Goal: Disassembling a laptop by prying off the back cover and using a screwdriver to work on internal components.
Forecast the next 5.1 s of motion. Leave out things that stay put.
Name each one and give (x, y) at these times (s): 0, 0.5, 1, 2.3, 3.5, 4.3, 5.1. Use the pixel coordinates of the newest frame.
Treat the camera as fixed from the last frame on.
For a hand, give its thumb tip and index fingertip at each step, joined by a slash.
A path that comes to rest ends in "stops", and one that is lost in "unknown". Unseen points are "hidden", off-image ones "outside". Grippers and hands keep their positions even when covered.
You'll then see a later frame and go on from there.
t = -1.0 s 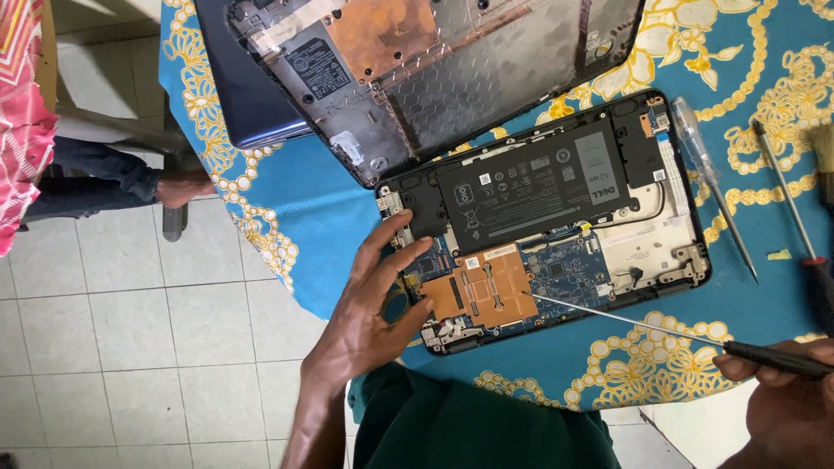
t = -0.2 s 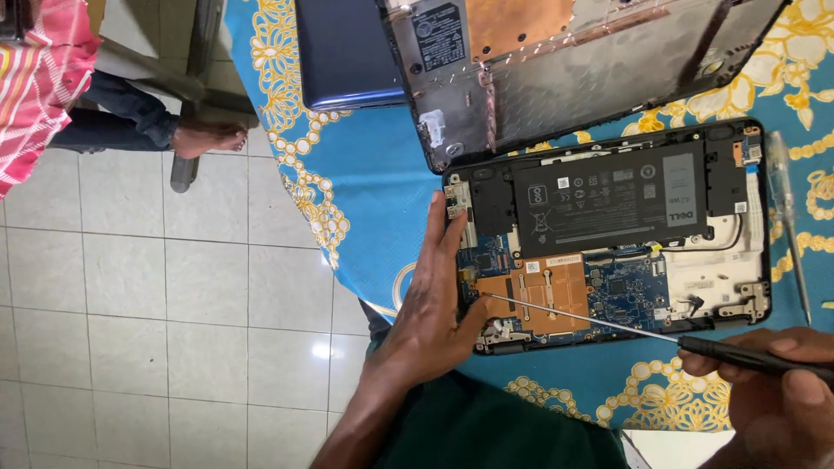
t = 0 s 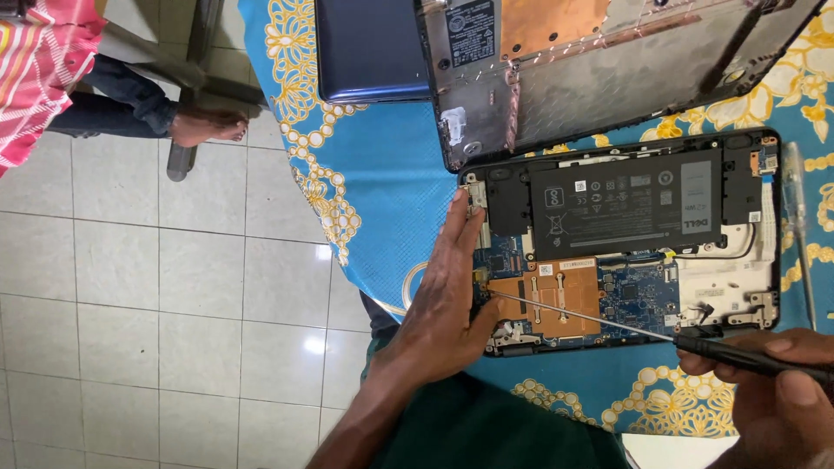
long black-handled screwdriver: (688, 344) (684, 343) (618, 358) (537, 370) (584, 358) (584, 365) (555, 389)
left hand: (498, 296)/(482, 211) (498, 292)/(479, 211) (493, 293)/(479, 212) (488, 295)/(474, 215) (484, 296)/(470, 218) (508, 348)/(483, 256) (553, 415)/(565, 358)
right hand: (788, 376)/(770, 344) (788, 376)/(777, 338) (678, 397)/(687, 374) outside/(581, 426) outside/(599, 375) (590, 449)/(642, 409) outside/(571, 398)

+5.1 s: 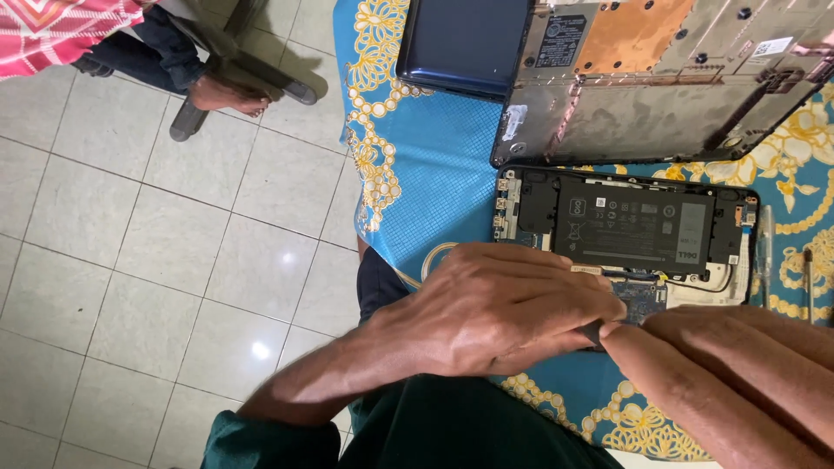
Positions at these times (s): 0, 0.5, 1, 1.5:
long black-handled screwdriver: (593, 331) (621, 355) (620, 326) (625, 368)
left hand: (593, 347)/(609, 302) (624, 375)/(631, 330) (603, 337)/(631, 298) (612, 387)/(642, 340)
right hand: outside/(611, 334) (595, 380)/(686, 403) (608, 468)/(653, 309) (587, 374)/(708, 434)

